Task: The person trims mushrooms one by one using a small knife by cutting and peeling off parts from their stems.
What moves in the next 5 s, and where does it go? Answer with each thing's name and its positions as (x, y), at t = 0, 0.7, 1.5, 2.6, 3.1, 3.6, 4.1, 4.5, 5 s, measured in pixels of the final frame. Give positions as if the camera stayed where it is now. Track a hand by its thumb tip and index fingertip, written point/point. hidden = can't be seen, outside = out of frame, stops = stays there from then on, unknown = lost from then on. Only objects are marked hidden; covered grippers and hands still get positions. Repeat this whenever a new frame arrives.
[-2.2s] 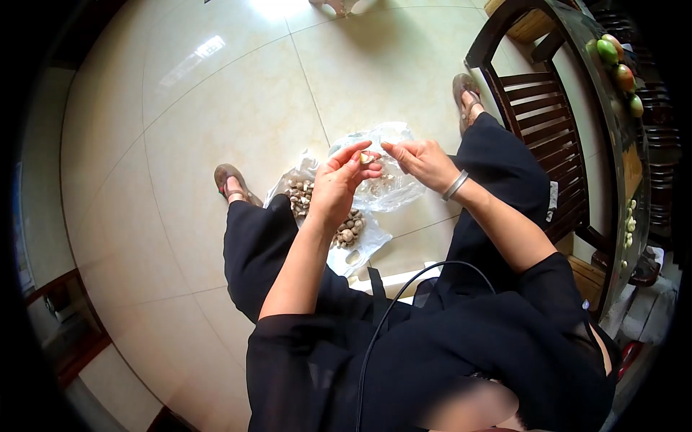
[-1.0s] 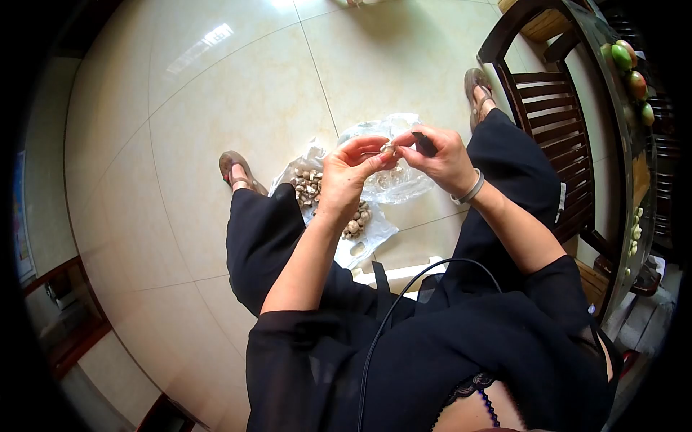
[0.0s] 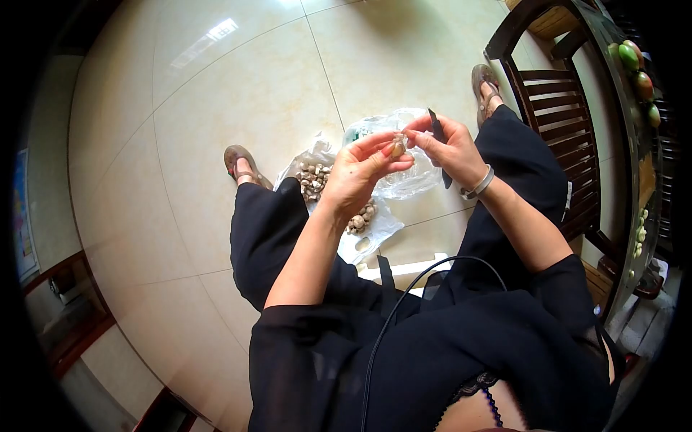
small black knife: (438, 132) (435, 136) (420, 122) (408, 155) hidden hidden hidden hidden hidden
small pale garlic clove: (398, 146) (400, 150) (394, 147) (397, 158) (396, 159) (391, 155) (392, 145) (405, 135) (403, 131)
left hand: (390, 150)/(397, 132) (394, 152)/(396, 138) (383, 144)/(389, 136) (397, 144)/(400, 152) (390, 154)/(394, 156) (391, 144)/(395, 154) (394, 135)/(404, 139) (401, 139)/(412, 132) (401, 136)/(409, 133)
right hand: (415, 134)/(410, 134) (411, 143)/(409, 144) (418, 129)/(416, 126) (398, 171)/(408, 156) (393, 173)/(403, 154) (392, 170)/(408, 155) (404, 144)/(413, 146) (412, 128)/(413, 137) (410, 132)/(423, 136)

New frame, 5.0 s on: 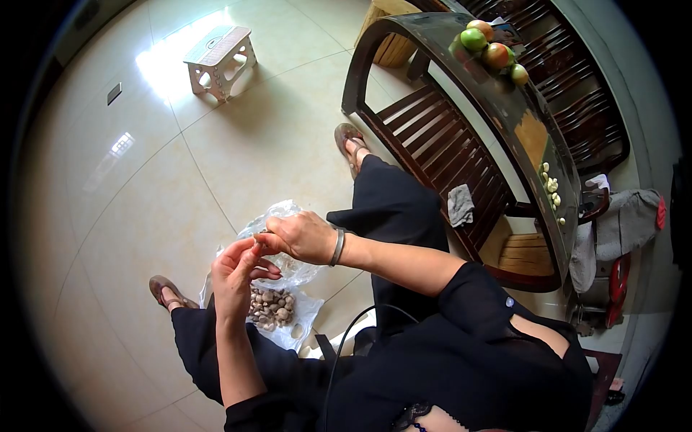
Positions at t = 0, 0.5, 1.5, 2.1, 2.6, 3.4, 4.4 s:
small pale garlic clove: (257, 241) (255, 245) (249, 245) (238, 240) (240, 240) (259, 243) (261, 243)
left hand: (254, 248)/(264, 240) (256, 251)/(259, 234) (239, 242)/(242, 232) (229, 246)/(231, 230) (241, 246)/(240, 228) (258, 255)/(258, 235) (258, 256)/(261, 238)
right hand: (261, 241)/(279, 235) (263, 242)/(276, 235) (263, 259)/(273, 248) (264, 251)/(277, 236) (269, 248)/(267, 239) (263, 251)/(273, 235) (268, 253)/(266, 243)

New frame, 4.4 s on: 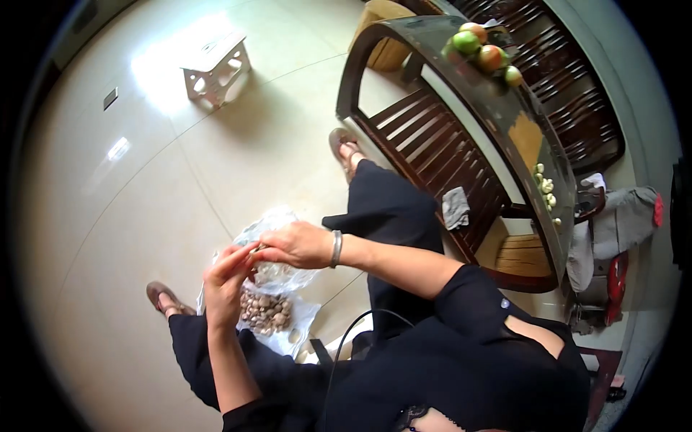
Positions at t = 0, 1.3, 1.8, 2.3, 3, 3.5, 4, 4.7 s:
small pale garlic clove: (255, 249) (243, 250) (238, 250) (242, 249) (252, 247) stops
left hand: (253, 262)/(256, 244) (233, 250)/(243, 242) (232, 253)/(235, 241) (233, 255)/(233, 242) (249, 254)/(247, 243) (245, 253)/(244, 242) (253, 255)/(252, 243) (247, 253)/(248, 238)
right hand: (262, 259)/(261, 249) (257, 265)/(274, 250) (258, 262)/(275, 249) (256, 270)/(258, 241) (263, 242)/(263, 243) stops

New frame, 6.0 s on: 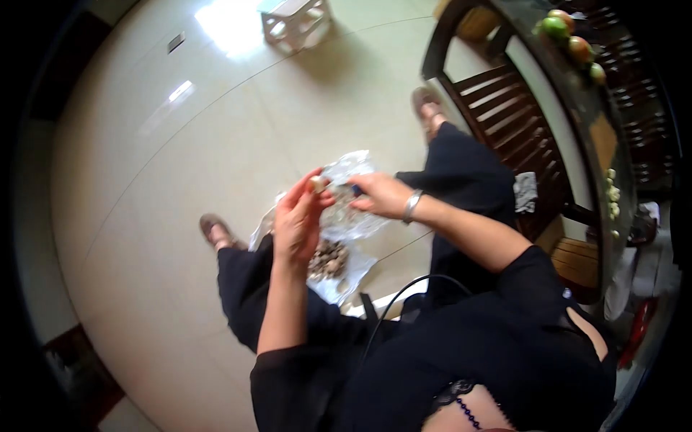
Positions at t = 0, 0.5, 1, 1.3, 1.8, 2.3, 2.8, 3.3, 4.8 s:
small black knife: (356, 190) (362, 176) (362, 183) (359, 185) (356, 187) (356, 186) (355, 185) (365, 177) (353, 189)
small pale garlic clove: (318, 184) (321, 185) (326, 188) (329, 189) (332, 188) stops
left hand: (308, 187)/(318, 171) (312, 189)/(321, 174) (319, 190)/(323, 177) (323, 190)/(326, 179) (325, 190)/(327, 183) (326, 191)/(327, 184) (327, 191)/(330, 181) (333, 188)/(337, 176) (332, 193)/(336, 182)
right hand: (352, 206)/(351, 188) (346, 186)/(345, 179) (343, 190)/(340, 182) (344, 191)/(340, 184) (345, 195)/(348, 185) (343, 195)/(348, 186) (347, 192)/(352, 184) (351, 182)/(354, 177) (350, 196)/(353, 182)

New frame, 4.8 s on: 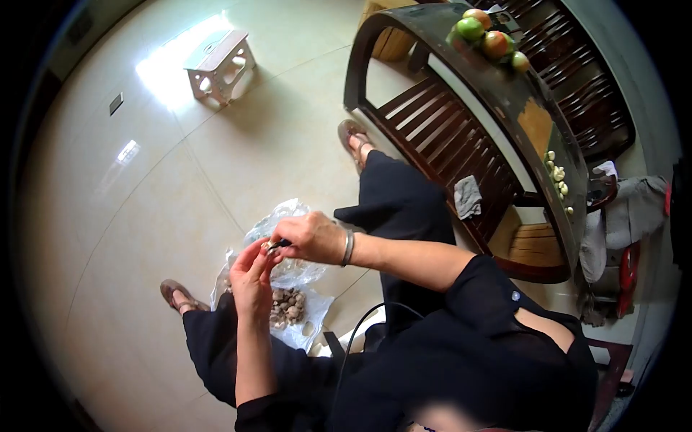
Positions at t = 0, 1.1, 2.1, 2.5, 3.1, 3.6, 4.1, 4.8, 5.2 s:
small black knife: (282, 243) (295, 221) (294, 227) (293, 220) (291, 230) (297, 223) (297, 224) (294, 231) (380, 165)
small pale garlic clove: (267, 246) (267, 244) (268, 245) (254, 243) (264, 245) (262, 239) (266, 246) (264, 251) (339, 169)
left hand: (264, 250)/(266, 239) (265, 249)/(259, 231) (269, 251)/(260, 231) (248, 250)/(252, 231) (253, 248)/(261, 243) (257, 248)/(261, 234) (267, 253)/(261, 241) (254, 247)/(271, 247) (264, 253)/(273, 259)
right hand: (280, 250)/(280, 237) (280, 236)/(279, 227) (282, 236)/(283, 228) (279, 232)/(283, 225) (271, 248)/(265, 234) (272, 236)/(269, 235) (274, 227)/(274, 234) (272, 250)/(262, 240) (350, 164)/(341, 162)

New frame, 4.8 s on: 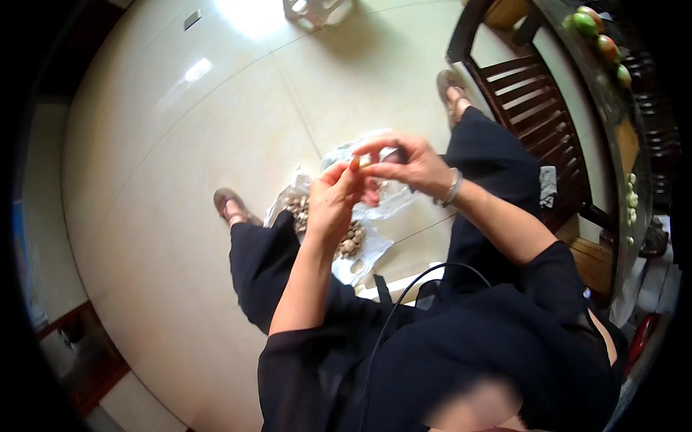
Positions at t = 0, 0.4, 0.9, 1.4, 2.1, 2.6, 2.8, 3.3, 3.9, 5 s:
small black knife: (401, 156) (508, 115) (647, 181) (493, 164) (387, 174) (376, 176) stops
small pale garlic clove: (360, 170) (470, 105) (636, 181) hidden hidden hidden hidden hidden hidden hidden
left hand: (351, 163)/(366, 167) (354, 174)/(361, 183) (311, 234)/(313, 239) (302, 235)/(309, 231) (360, 210)/(354, 200) (320, 257)/(317, 254) (328, 253)/(320, 251) (330, 253)/(320, 255) (342, 260)/(333, 257) (337, 246)/(331, 245)
right hand: (372, 169)/(362, 157) (482, 103)/(473, 99) (640, 176)/(639, 176) (473, 179)/(482, 162) (393, 181)/(399, 180) (377, 183)/(386, 179) stops

